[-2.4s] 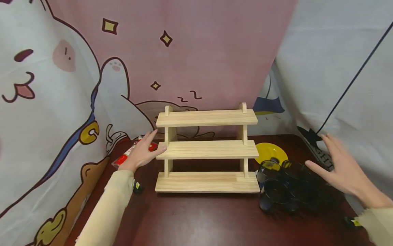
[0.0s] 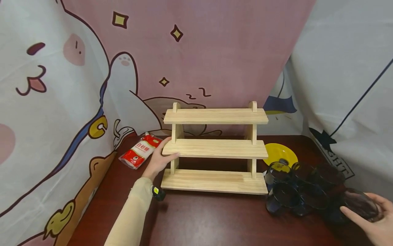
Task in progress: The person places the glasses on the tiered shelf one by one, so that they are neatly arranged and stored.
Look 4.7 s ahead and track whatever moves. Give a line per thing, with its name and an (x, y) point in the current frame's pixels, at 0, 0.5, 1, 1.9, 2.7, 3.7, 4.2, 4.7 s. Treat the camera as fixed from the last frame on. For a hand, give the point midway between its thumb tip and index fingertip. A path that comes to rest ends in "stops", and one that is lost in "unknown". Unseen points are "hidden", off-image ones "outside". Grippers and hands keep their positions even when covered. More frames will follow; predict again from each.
purple translucent glass: (352, 207) hidden hidden (258, 138) (214, 109) (204, 103) (201, 101) (201, 102)

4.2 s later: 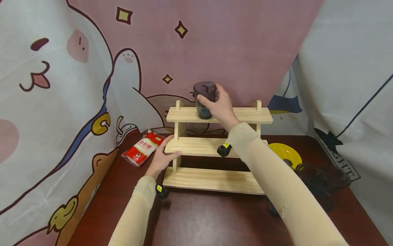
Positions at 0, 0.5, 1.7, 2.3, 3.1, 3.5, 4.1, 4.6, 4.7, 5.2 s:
purple translucent glass: (322, 198) (322, 198) (322, 198) (322, 198) (322, 198) (322, 198) (318, 201) (329, 205) (334, 204) (350, 185)
right hand: (209, 90) (220, 99) (296, 140) (333, 165) (333, 194) (323, 197) (318, 198) (335, 199) (340, 197) (356, 179)

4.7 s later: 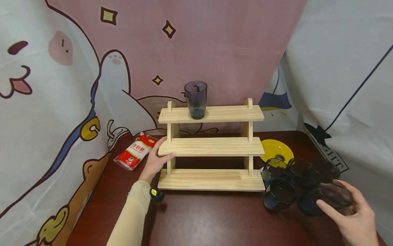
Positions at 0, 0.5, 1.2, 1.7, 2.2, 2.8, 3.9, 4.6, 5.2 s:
purple translucent glass: (325, 199) (339, 180) (284, 140) (255, 114) (236, 100) (229, 98) stops
right hand: (332, 190) (346, 172) (289, 132) (260, 106) (240, 90) (233, 87) (245, 95) (273, 115) (289, 148)

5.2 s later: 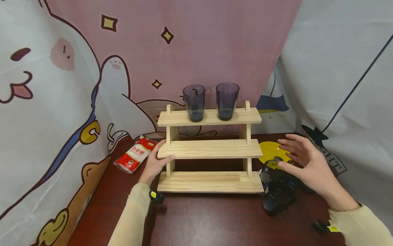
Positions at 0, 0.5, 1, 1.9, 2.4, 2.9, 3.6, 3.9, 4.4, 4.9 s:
smoky gray translucent glass: (278, 197) (278, 197) (278, 197) (279, 196) (279, 199) (273, 192) (242, 167) (229, 156) (213, 144) (201, 137)
right hand: (286, 149) (301, 179) (294, 195) (281, 193) (281, 195) (273, 186) (244, 162) (232, 149) (214, 137) (201, 129)

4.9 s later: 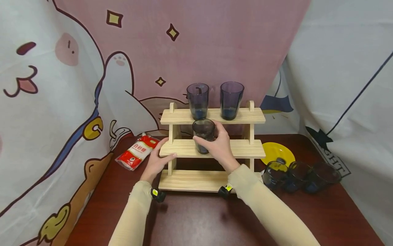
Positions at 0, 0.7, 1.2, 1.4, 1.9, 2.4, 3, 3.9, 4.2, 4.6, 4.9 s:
right hand: (205, 128) (202, 129) (204, 131) (208, 134) (224, 147) (263, 155) (322, 160) (334, 170) (328, 172) stops

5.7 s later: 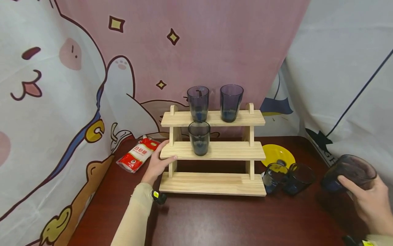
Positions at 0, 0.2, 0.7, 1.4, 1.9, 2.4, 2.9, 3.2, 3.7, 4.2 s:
smoky gray translucent glass: (348, 174) (348, 169) (318, 157) (270, 146) (247, 142) (236, 139) stops
right hand: (349, 168) (348, 163) (319, 149) (271, 139) (249, 136) (236, 134) (233, 132) (236, 132) (254, 138) (280, 146)

